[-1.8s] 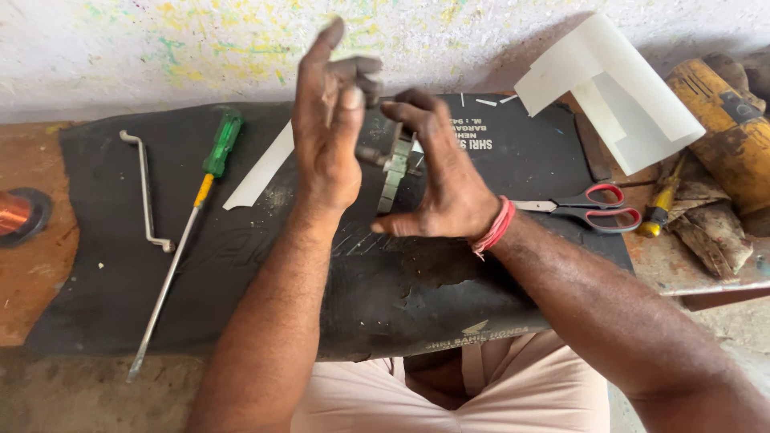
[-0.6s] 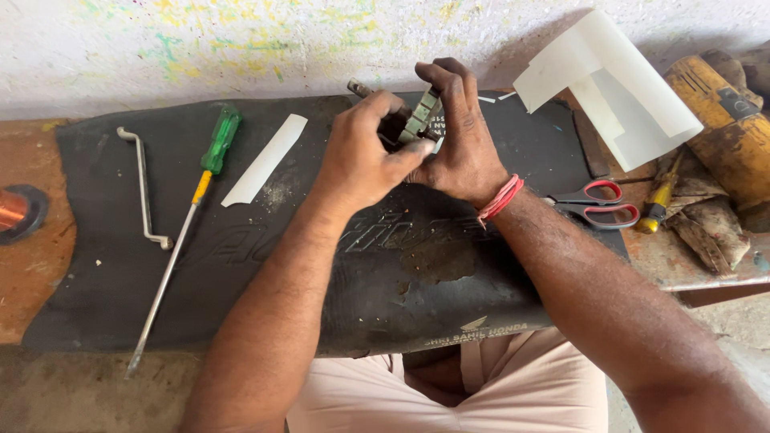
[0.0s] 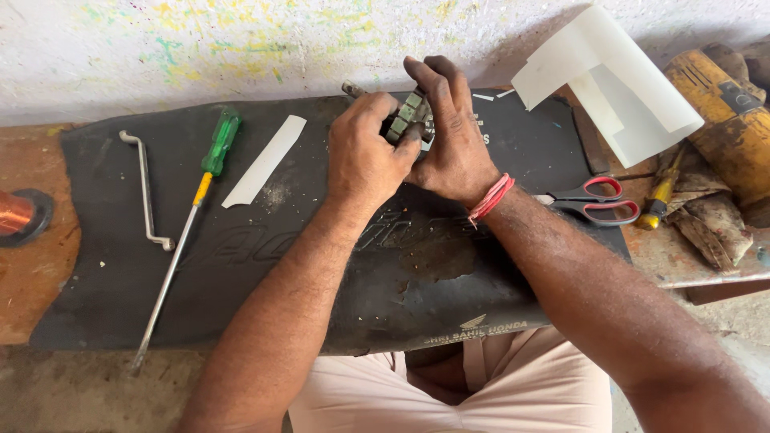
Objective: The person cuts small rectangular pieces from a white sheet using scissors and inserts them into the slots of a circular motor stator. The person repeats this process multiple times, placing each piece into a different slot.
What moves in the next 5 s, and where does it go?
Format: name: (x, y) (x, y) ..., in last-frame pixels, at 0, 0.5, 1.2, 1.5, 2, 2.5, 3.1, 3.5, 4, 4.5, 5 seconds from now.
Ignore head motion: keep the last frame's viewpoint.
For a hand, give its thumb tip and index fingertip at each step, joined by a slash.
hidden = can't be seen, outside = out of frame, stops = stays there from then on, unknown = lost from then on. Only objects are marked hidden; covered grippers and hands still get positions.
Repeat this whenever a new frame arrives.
round slotted metal motor stator: (409, 118) (405, 115) (404, 106) (400, 104) (395, 107) (393, 112) (388, 114) (365, 113) (344, 133) stops
small white insulation strip: hidden hidden hidden hidden hidden hidden hidden (421, 144) (434, 147) (425, 129) (455, 128)
left hand: (418, 129)/(398, 116) (420, 131)/(397, 107) (418, 119)/(394, 104) (404, 111)/(383, 102) (397, 111)/(385, 111) (390, 105)/(376, 107) (379, 141)/(369, 127) (350, 107)/(342, 111) (326, 87)/(313, 105) (305, 82)/(290, 70) (437, 152)/(431, 137)
right hand: (391, 162)/(411, 60) (401, 149)/(419, 50) (396, 136)/(434, 41) (391, 134)/(423, 47) (387, 144)/(415, 49) (374, 161)/(406, 55) (390, 159)/(419, 56) (426, 137)/(429, 71) (444, 159)/(451, 134) (439, 140)/(443, 130) (449, 140)/(444, 131)

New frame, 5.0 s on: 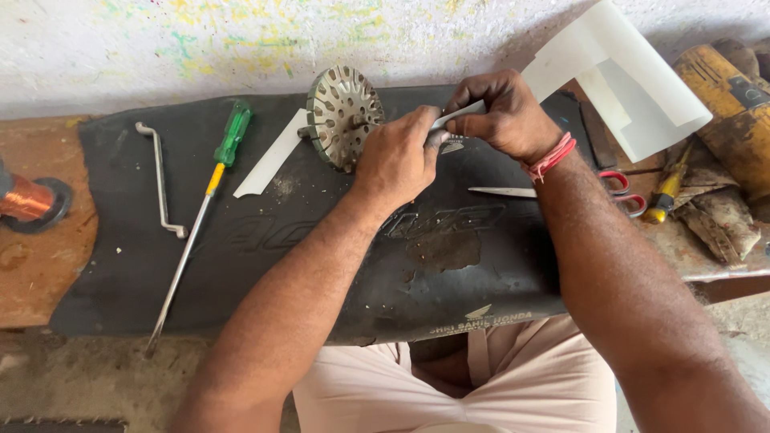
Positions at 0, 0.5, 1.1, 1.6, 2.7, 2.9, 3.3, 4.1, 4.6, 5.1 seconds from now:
red and black handled scissors: (553, 194) (553, 194) (577, 181) (562, 200) (517, 178) (501, 177) (490, 175) stops
small white insulation strip: (457, 114) (463, 130) (458, 118) (458, 120) (450, 87) (463, 104) (470, 110) stops
left hand: (440, 137)/(434, 123) (448, 137)/(445, 133) (446, 131)/(444, 120) (447, 129)/(448, 129) (435, 103)/(438, 112) (451, 117)/(450, 128) (453, 121)/(454, 130) (455, 123)/(457, 133) stops
right hand: (452, 126)/(447, 117) (535, 158)/(521, 146) (578, 178)/(588, 169) (591, 215)/(583, 184) (555, 218)/(516, 195) (520, 221)/(503, 195) (498, 227)/(494, 168) (499, 229)/(494, 171) (498, 230)/(492, 175) (499, 232)/(496, 177)

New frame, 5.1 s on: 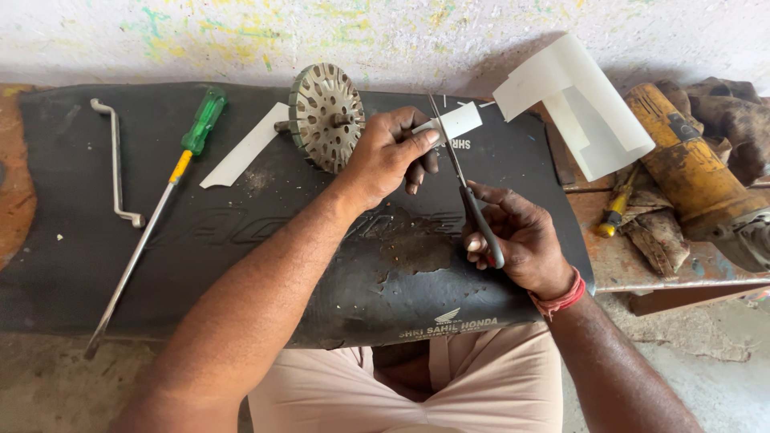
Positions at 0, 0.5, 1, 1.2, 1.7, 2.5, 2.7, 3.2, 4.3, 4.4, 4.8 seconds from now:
red and black handled scissors: (464, 188) (464, 189) (464, 188) (469, 188) (503, 173) (496, 160) stops
small white insulation strip: (450, 124) (450, 126) (445, 128) (428, 132) (437, 175) (439, 192) stops
left hand: (435, 133)/(435, 144) (435, 132)/(436, 144) (433, 131)/(434, 144) (429, 130)/(433, 142) (439, 170)/(441, 162) (437, 190)/(434, 179) (433, 189)/(430, 178) (428, 189)/(428, 176) (415, 193)/(424, 190) (414, 194)/(424, 189) (417, 204)/(420, 193)
right hand: (470, 242)/(469, 188) (470, 242)/(469, 189) (468, 241)/(468, 190) (469, 240)/(474, 187) (513, 193)/(515, 181) (447, 191)/(442, 178) (450, 192)/(447, 181) (448, 192)/(447, 184) (452, 196)/(445, 190) (461, 194)/(446, 188) (472, 209)/(449, 194)

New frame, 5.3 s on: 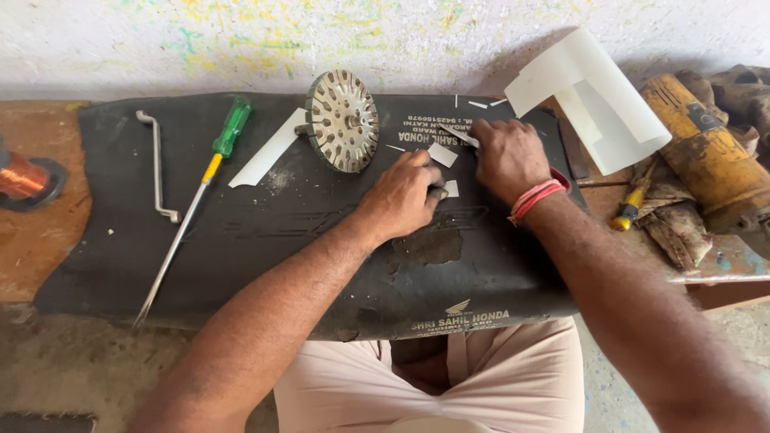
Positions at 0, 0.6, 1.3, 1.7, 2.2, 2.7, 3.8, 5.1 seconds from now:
red and black handled scissors: (496, 154) (538, 157) (544, 163) (546, 178) (543, 179) (531, 167) stops
small white insulation strip: (449, 189) (441, 177) (439, 174) (440, 166) stops
left hand: (442, 196)/(437, 189) (449, 181)/(426, 169) (443, 191)/(422, 173) (445, 174)/(426, 161) (445, 185)/(435, 175) (444, 196)/(438, 180) (447, 200)/(434, 181) (444, 189)/(434, 177)
right hand: (481, 150)/(479, 136) (483, 145)/(488, 136) (461, 152)/(468, 146) (456, 163)/(475, 161) (455, 163)/(474, 162) (467, 160)/(466, 151) (458, 162)/(460, 160) (454, 159)/(458, 154)

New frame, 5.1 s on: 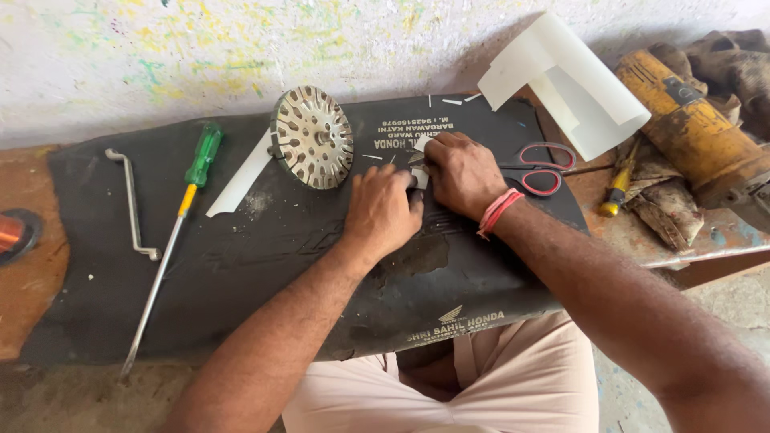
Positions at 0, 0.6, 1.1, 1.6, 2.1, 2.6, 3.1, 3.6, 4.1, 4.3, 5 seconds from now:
red and black handled scissors: (505, 168) (511, 160) (500, 176) (502, 181) (505, 186) (509, 190) (508, 179) stops
small white insulation strip: (419, 178) (417, 174) (414, 177) (409, 180) (411, 178) (413, 178) (415, 177) (246, 93) (264, 105) (268, 107) (273, 110)
left hand: (421, 199)/(410, 187) (409, 170)/(398, 162) (391, 189)/(403, 143) (387, 194)/(398, 152) (389, 193)/(395, 152) (391, 193)/(398, 159) (406, 192)/(415, 154) (252, 100)/(252, 88) (263, 117)/(263, 103) (260, 111)/(267, 99) (268, 111)/(261, 127)
right hand: (429, 167)/(432, 161) (442, 169)/(433, 162) (440, 185)/(417, 174) (440, 198)/(424, 185) (441, 201)/(423, 192) (448, 208)/(427, 195) (440, 198)/(439, 192) (440, 190)/(438, 183) stops

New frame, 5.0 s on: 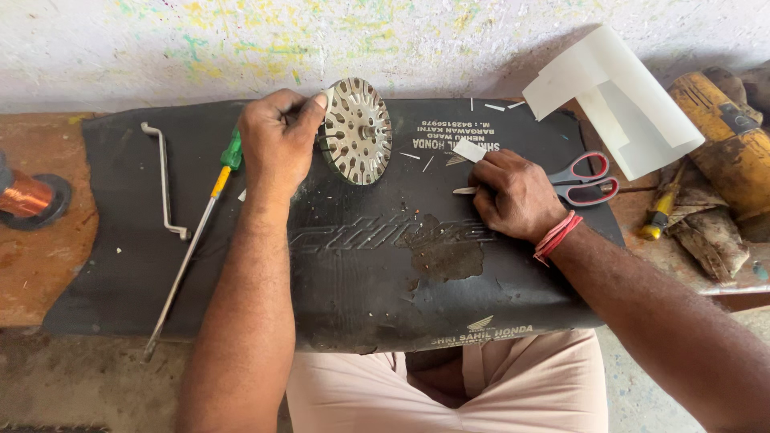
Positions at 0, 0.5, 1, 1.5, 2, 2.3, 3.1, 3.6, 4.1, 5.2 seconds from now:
red and black handled scissors: (549, 183) (549, 183) (549, 183) (546, 188) (543, 189) (547, 192) (542, 136) (540, 145) (508, 140) (486, 158)
small white insulation strip: (327, 97) (327, 100) (327, 101) (327, 100) (309, 96) (398, 100) (465, 107) (459, 102) (440, 89) (452, 95)
left hand: (322, 98)/(313, 114) (324, 100)/(318, 116) (324, 100)/(319, 114) (325, 100)/(318, 115) (306, 95)/(304, 105) (390, 110)/(386, 107) (466, 109)/(463, 99) (461, 104)/(457, 96) (443, 93)/(439, 82) (457, 97)/(451, 90)
right hand: (484, 193)/(480, 186) (482, 193)/(478, 188) (484, 192)/(480, 187) (585, 202)/(577, 185) (607, 201)/(574, 172) (598, 201)/(571, 178) (523, 165)/(533, 157) (512, 174)/(513, 148) (532, 168)/(506, 144) (489, 210)/(479, 174)

